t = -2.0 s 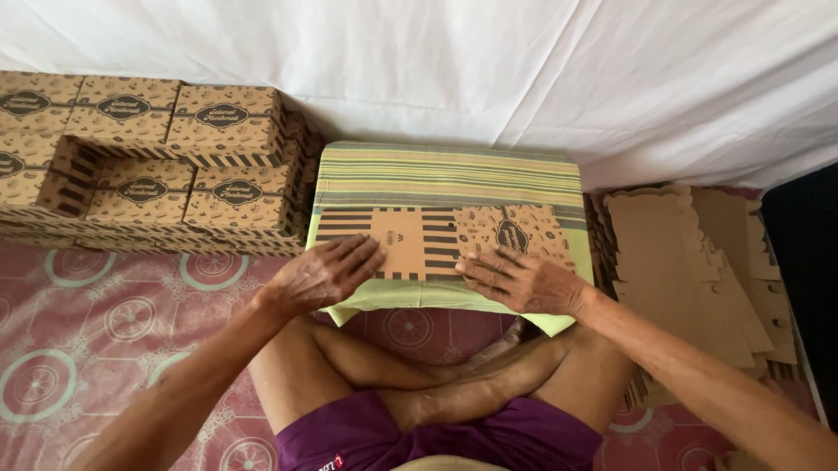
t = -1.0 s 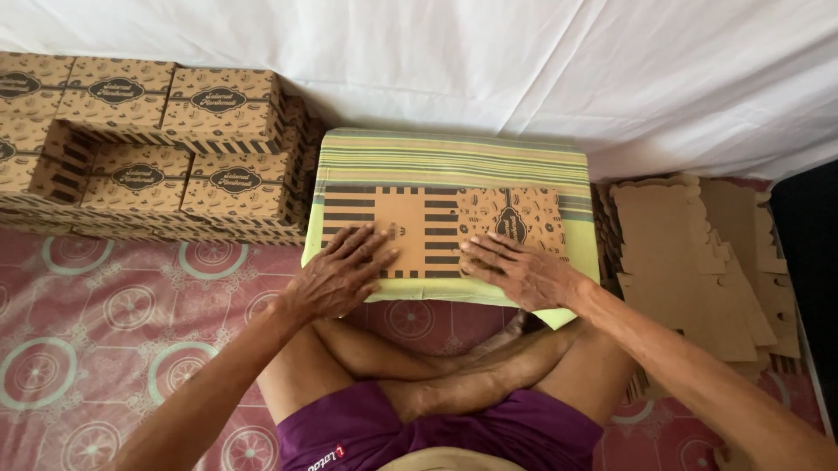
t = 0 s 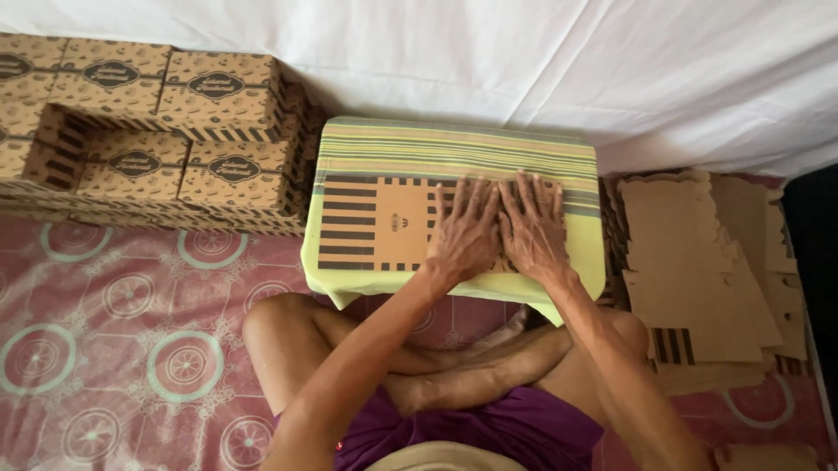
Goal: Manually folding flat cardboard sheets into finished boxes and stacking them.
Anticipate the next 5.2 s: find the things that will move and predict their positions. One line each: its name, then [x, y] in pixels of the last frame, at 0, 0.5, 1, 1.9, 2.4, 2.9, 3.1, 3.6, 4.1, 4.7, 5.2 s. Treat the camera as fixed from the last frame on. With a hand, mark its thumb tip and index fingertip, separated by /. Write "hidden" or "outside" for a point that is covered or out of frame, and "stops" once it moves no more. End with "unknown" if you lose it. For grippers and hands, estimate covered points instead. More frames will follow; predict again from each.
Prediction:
left hand: [497, 227]/[499, 189] [417, 212]/[402, 173] [391, 213]/[375, 178] [347, 205]/[337, 175] [448, 212]/[449, 177] [414, 211]/[422, 179] [364, 210]/[367, 178] [461, 225]/[469, 193] [418, 257]/[398, 219] [326, 251]/[297, 221] [334, 250]/[309, 213]
right hand: [501, 215]/[499, 183] [500, 214]/[511, 178] [443, 218]/[446, 184] [472, 216]/[478, 181] [475, 218]/[476, 185] [485, 215]/[492, 181] [497, 218]/[507, 185] stops

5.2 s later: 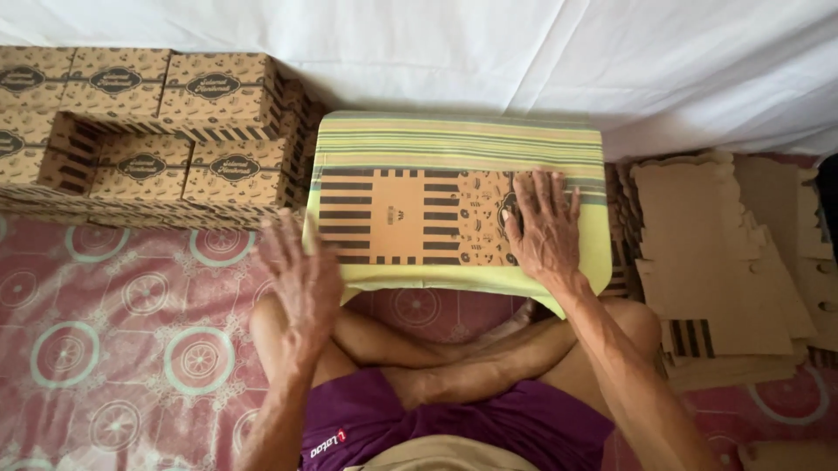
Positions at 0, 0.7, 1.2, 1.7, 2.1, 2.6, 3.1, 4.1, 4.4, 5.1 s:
left hand: [337, 246]/[310, 209] [425, 251]/[424, 211] [392, 233]/[382, 200] [447, 188]/[444, 157] [372, 200]/[361, 172] [430, 212]/[420, 172] stops
right hand: [508, 214]/[517, 178] [509, 216]/[517, 178] [512, 216]/[518, 179] [508, 220]/[508, 184] [503, 222]/[504, 184] [460, 213]/[470, 175] [464, 256]/[472, 222] [567, 268]/[583, 224] [571, 277]/[561, 249] [537, 270]/[529, 236]

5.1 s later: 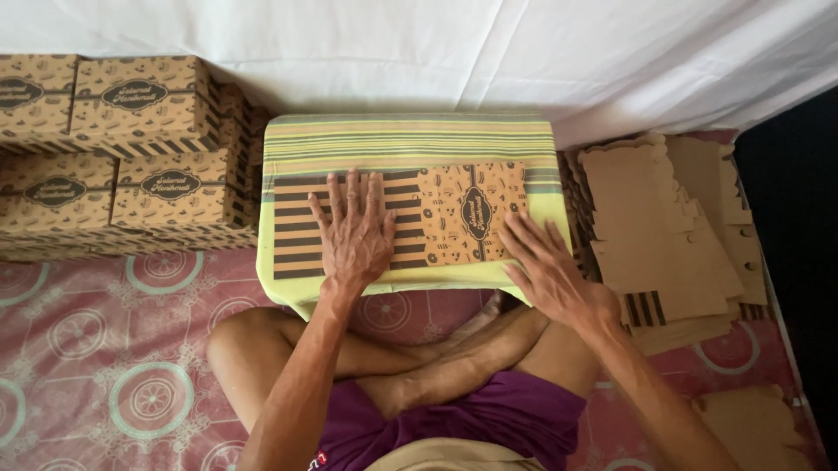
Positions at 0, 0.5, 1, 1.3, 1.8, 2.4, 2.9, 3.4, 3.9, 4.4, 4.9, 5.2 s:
left hand: [393, 215]/[375, 177] [391, 214]/[373, 176] [383, 214]/[371, 177] [380, 216]/[368, 177] [489, 237]/[488, 196] [420, 224]/[413, 188] [377, 231]/[369, 195] [380, 230]/[370, 195] [382, 231]/[371, 196] [380, 231]/[372, 197] [471, 270]/[453, 229] [453, 268]/[441, 227]
right hand: [506, 262]/[496, 229] [463, 183]/[480, 146] [486, 176]/[495, 173] [492, 174]/[497, 171] [499, 200]/[495, 183] [517, 231]/[517, 199] [512, 282]/[503, 259] [531, 298]/[518, 276] [511, 287]/[510, 281] [504, 287]/[502, 281] [500, 285]/[489, 265] [487, 285]/[492, 256]

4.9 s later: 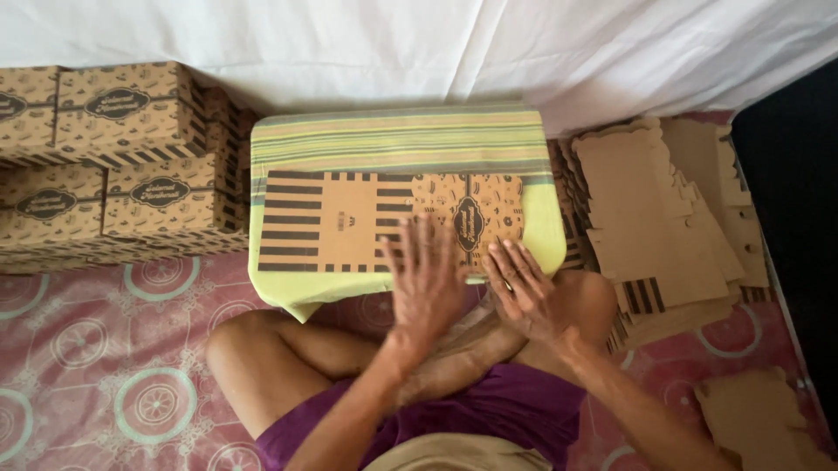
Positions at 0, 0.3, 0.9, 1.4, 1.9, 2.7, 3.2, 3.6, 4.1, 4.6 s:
left hand: [468, 263]/[447, 221] [449, 261]/[435, 220] [318, 260]/[304, 226] [401, 265]/[385, 222] [411, 261]/[407, 221] [423, 256]/[411, 217] [426, 259]/[404, 220] [463, 257]/[451, 217] [340, 256]/[313, 219] [293, 255]/[273, 221]
right hand: [497, 277]/[485, 257] [484, 278]/[487, 248] [498, 290]/[512, 249] [431, 254]/[435, 203] [452, 263]/[456, 202] [470, 247]/[471, 209] [504, 247]/[509, 210] [505, 244]/[509, 212] [505, 243]/[512, 210] [500, 244]/[501, 210]

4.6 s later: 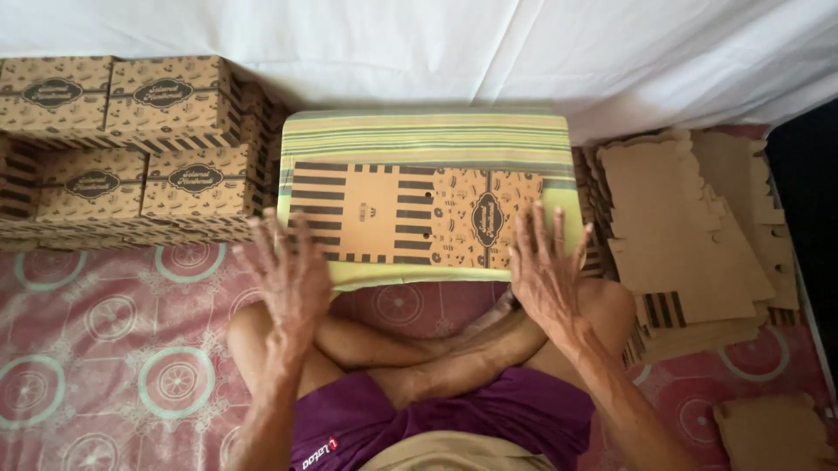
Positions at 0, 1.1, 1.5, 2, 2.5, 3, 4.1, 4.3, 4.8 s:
left hand: [313, 244]/[298, 210] [325, 186]/[302, 154] [419, 194]/[412, 158] [406, 260]/[397, 219] [415, 251]/[395, 211] [416, 225]/[396, 187] [451, 214]/[456, 180] [447, 225]/[454, 194] [438, 265]/[452, 228]
right hand: [515, 246]/[517, 213] [449, 211]/[461, 172] [429, 202]/[425, 164] [433, 203]/[447, 165] [439, 222]/[447, 195] [441, 278]/[444, 251] [469, 194]/[458, 166] [469, 194]/[457, 167] [461, 201]/[448, 180]

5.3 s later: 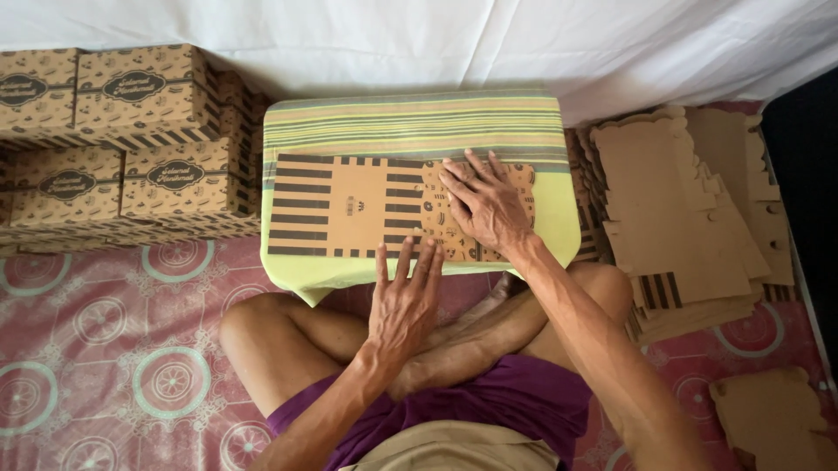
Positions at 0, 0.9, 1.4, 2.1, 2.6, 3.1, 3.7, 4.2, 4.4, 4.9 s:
left hand: [422, 284]/[442, 246] [359, 184]/[343, 152] [348, 244]/[336, 210] [414, 221]/[405, 187] [405, 205]/[397, 163] [407, 203]/[399, 163] [446, 206]/[442, 167] [452, 208]/[448, 167] [493, 210]/[495, 175] [496, 206]/[500, 172]
right hand: [451, 194]/[440, 176] [438, 257]/[438, 173] [432, 260]/[439, 174] [435, 238]/[439, 174] [439, 254]/[439, 172] [443, 219]/[440, 162] [484, 211]/[492, 174] [511, 209]/[514, 172] [503, 210]/[501, 176] [518, 181]/[519, 170]

